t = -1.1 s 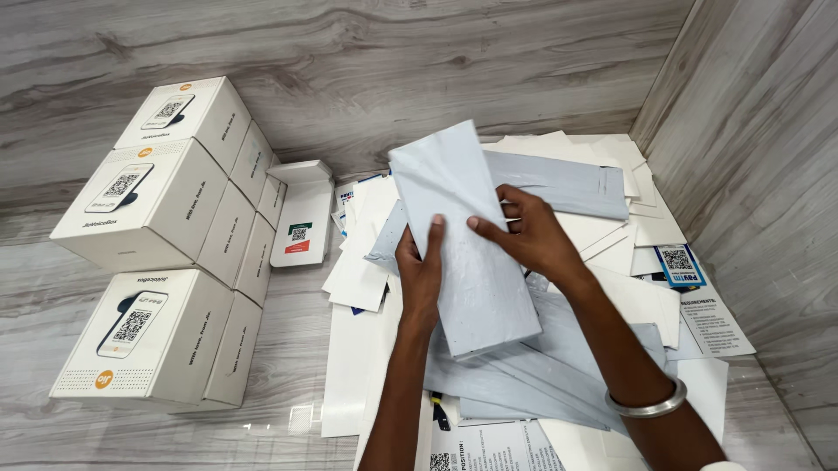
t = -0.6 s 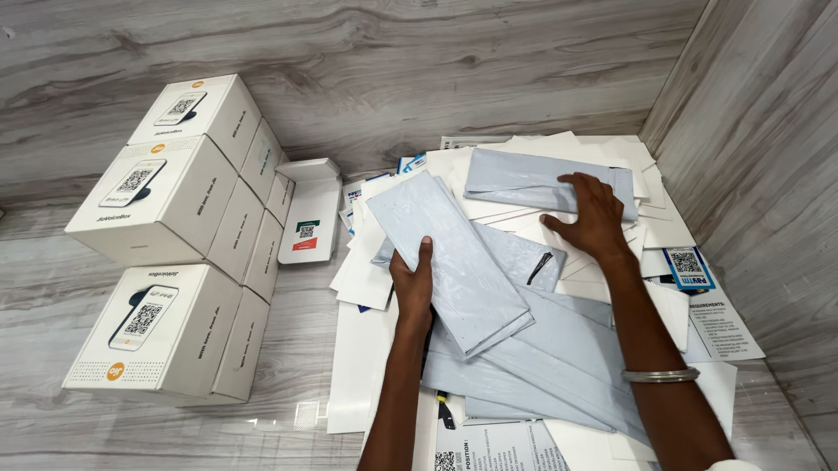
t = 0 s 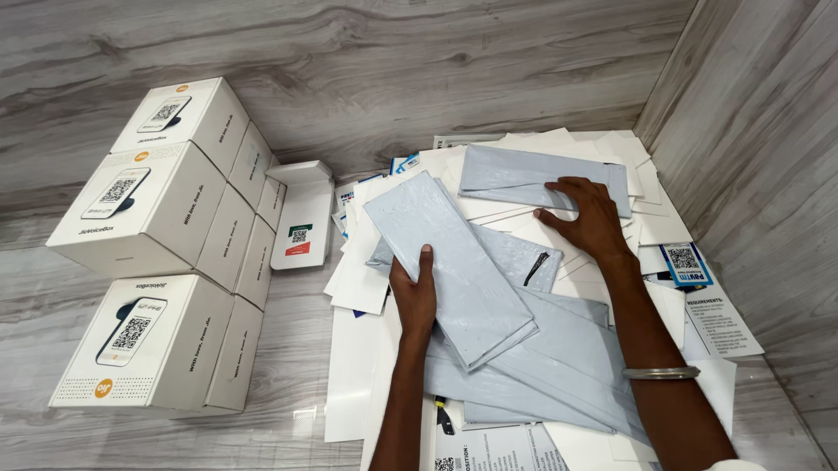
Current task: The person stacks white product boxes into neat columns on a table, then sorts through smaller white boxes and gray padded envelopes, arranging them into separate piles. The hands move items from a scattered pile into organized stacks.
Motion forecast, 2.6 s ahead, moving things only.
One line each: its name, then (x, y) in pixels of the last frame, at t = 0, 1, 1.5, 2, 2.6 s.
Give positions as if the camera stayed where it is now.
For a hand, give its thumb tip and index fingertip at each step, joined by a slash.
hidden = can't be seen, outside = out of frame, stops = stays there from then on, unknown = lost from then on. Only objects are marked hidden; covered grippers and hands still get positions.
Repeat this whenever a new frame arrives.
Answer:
stack of gray envelopes: (449, 270) (453, 274) (453, 275) (454, 274) (444, 286)
gray padded envelope: (542, 179) (543, 178) (547, 161) (561, 145) (471, 254)
left hand: (427, 247)/(421, 243) (429, 252)/(422, 246) (428, 252)/(420, 246) (428, 252)/(422, 246) (401, 253)/(417, 243)
right hand: (536, 216)/(549, 187) (544, 208)/(556, 200) (567, 175)/(572, 174) (562, 150)/(570, 138) (476, 226)/(487, 210)

